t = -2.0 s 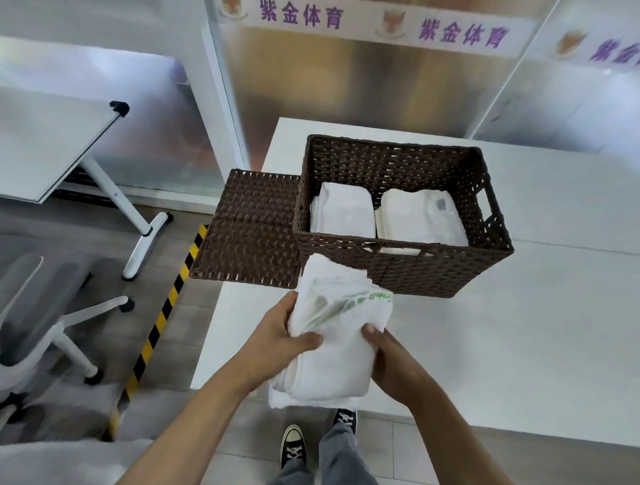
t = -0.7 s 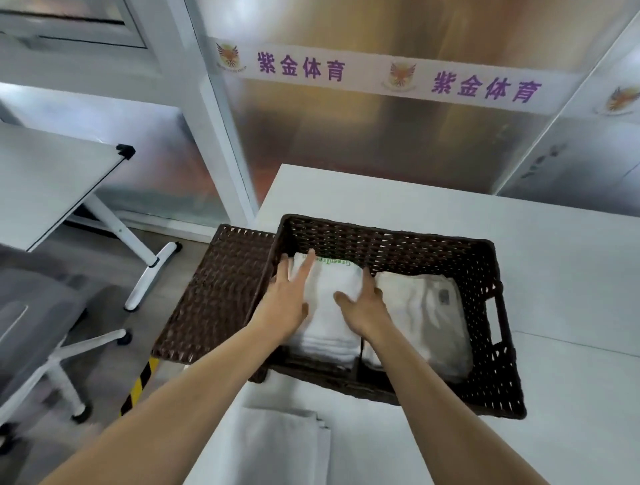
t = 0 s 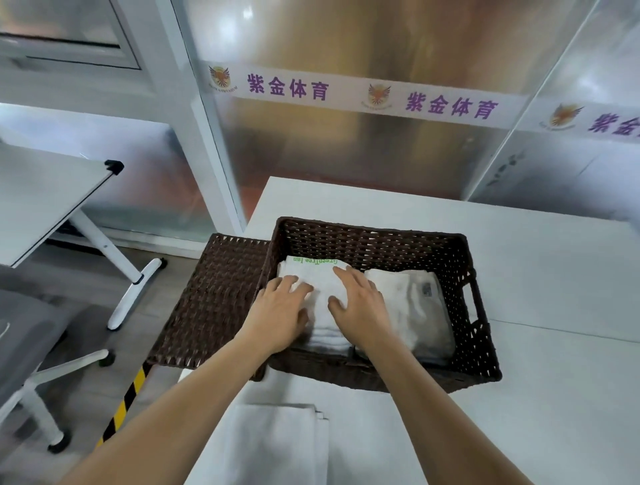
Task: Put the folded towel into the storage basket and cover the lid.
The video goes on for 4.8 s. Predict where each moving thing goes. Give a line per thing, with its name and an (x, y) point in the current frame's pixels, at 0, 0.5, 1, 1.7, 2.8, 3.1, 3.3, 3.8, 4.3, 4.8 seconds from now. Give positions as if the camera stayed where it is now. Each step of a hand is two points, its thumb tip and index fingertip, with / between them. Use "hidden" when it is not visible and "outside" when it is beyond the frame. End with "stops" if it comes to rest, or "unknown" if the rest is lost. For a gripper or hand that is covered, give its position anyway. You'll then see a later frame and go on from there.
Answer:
plain white folded towel: (275, 446) (275, 446) (275, 446) (284, 458) (329, 377) (402, 320) (416, 309) (413, 296) (426, 293) (442, 299)
left hand: (303, 311)/(310, 285) (260, 399)/(269, 374) outside/(251, 461) outside (280, 439)/(291, 408) (371, 336)/(388, 315) (383, 315)/(399, 298) (387, 326)/(395, 311) (383, 332)/(391, 315) (342, 341)/(346, 296)
right hand: (333, 298)/(337, 269) (314, 393)/(314, 367) outside/(308, 453) outside/(310, 457) (361, 420)/(373, 374) (443, 330)/(454, 291) (441, 309)/(446, 279) (416, 319)/(415, 295) (410, 323)/(411, 310) (405, 326)/(402, 306)

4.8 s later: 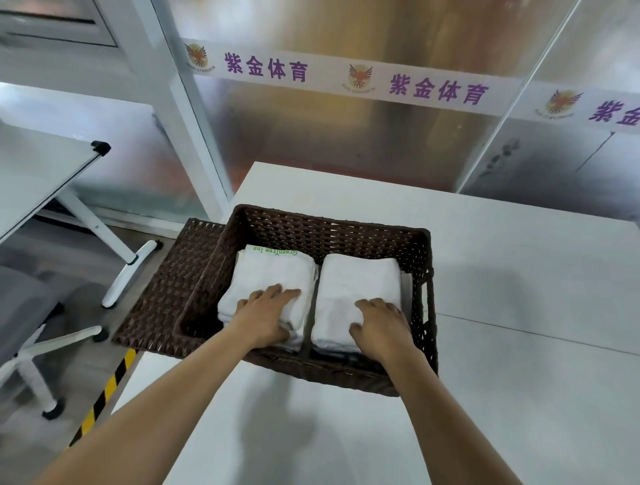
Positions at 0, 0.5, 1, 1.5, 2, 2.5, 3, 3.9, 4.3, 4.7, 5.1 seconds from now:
folded white towel with green lettering: (272, 286) (269, 283) (272, 270) (360, 286) (360, 291) (366, 293) stops
plain white folded towel: (357, 299) (361, 335) stops
dark brown woven basket lid: (170, 288) (170, 288) (170, 288) (170, 288) (170, 288) (170, 288) (170, 288) (170, 288) (124, 358) (148, 438) (173, 480)
left hand: (288, 334)/(299, 289) (276, 314)/(273, 285) (277, 300)/(276, 275) (358, 332)/(364, 300) (348, 328)/(353, 305) (258, 298)/(269, 273) (113, 290)/(122, 272) (142, 385)/(154, 356) (139, 432)/(157, 419) (135, 422)/(151, 390) (112, 477)/(123, 424)
right hand: (355, 322)/(358, 301) (291, 290)/(297, 304) (284, 262)/(292, 263) (383, 284)/(399, 273) (370, 292)/(370, 269) (293, 275)/(296, 242) (140, 280)/(151, 250) (169, 402)/(182, 359) (194, 437)/(204, 402) (246, 459)/(266, 428) outside/(300, 451)

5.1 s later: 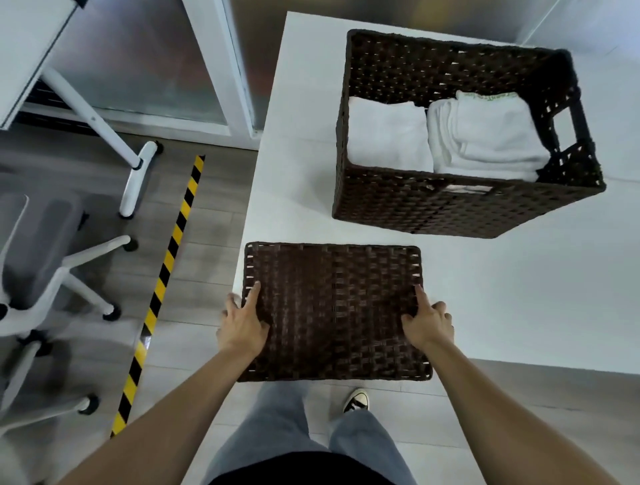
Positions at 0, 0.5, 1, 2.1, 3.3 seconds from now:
dark brown woven basket lid: (334, 311) (358, 346) (439, 324) (474, 116) (471, 110)
left hand: (263, 322)/(255, 283) (281, 351)/(259, 323) (333, 340)/(313, 312) (379, 111)/(372, 82) (385, 107)/(369, 78)
right hand: (406, 312)/(422, 285) (433, 327)/(437, 326) (551, 316)/(558, 308) (601, 107)/(604, 111) (578, 115)/(597, 100)

